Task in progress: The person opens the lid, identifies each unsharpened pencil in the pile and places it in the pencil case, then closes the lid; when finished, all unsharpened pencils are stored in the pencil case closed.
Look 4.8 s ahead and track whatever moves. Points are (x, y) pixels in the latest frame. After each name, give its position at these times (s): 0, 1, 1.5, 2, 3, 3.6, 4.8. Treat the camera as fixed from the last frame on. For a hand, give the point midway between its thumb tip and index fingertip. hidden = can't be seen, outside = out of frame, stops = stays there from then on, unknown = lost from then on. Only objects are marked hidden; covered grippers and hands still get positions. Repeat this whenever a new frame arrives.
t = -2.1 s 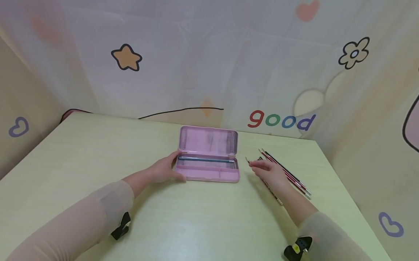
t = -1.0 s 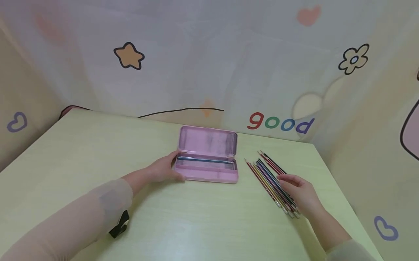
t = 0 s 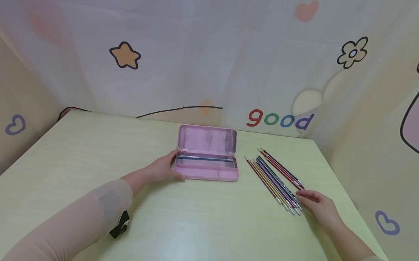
dark pencil with white markings: (280, 181) (279, 179) (282, 175) (282, 169) (248, 161) (234, 159) (211, 158)
right hand: (291, 189) (293, 194) (299, 189) (303, 180) (274, 168) (261, 161) (240, 157)

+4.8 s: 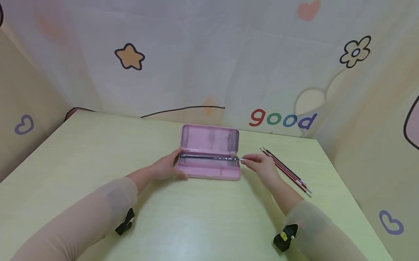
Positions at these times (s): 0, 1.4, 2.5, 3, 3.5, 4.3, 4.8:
right hand: (242, 157) (236, 158) (261, 163) (282, 173) (292, 187) (300, 200) (297, 200)

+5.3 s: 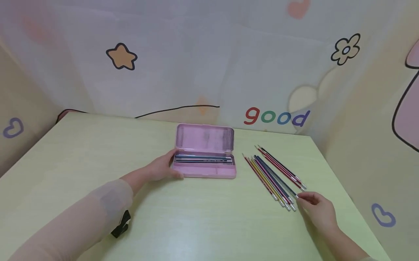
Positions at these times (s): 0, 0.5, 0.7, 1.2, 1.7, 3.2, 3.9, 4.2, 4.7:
dark blue striped pencil: (278, 176) (284, 165) (281, 164) (258, 166) (239, 164) (206, 160) stops
right hand: (294, 191) (304, 176) (301, 174) (282, 173) (264, 166) (235, 154) (231, 154) (230, 155) (236, 156)

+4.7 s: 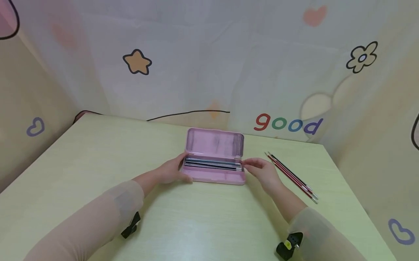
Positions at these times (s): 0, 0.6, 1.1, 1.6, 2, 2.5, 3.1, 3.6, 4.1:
dark blue striped pencil: (283, 188) (283, 188) (283, 188) (283, 188) (283, 188) (284, 187) (284, 180) (284, 172) (278, 174)
right hand: (245, 161) (267, 168) (284, 181) (292, 193) (295, 202) (296, 202) (300, 194) (301, 185) (298, 185)

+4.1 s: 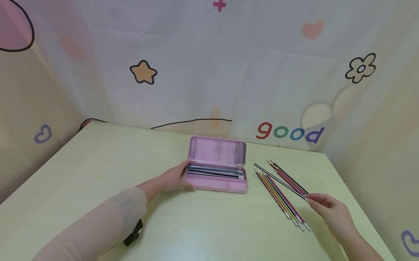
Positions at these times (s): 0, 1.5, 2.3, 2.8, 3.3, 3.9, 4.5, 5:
dark blue striped pencil: (281, 181) (237, 175) (218, 170) stops
right hand: (301, 192) (263, 176) (246, 168) (241, 167) (241, 165) (264, 174) (285, 188) (292, 197)

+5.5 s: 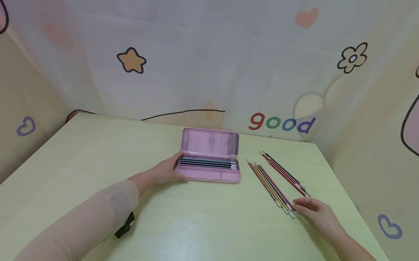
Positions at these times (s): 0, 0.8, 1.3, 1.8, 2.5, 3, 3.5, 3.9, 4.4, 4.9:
red striped pencil: (279, 190) (278, 190) (278, 189) (286, 174) (267, 171) (248, 168) (234, 167) (219, 166) (210, 164) (208, 165)
right hand: (289, 198) (292, 205) (294, 204) (306, 185) (290, 177) (272, 172) (259, 165) (246, 162) (238, 159) (235, 159)

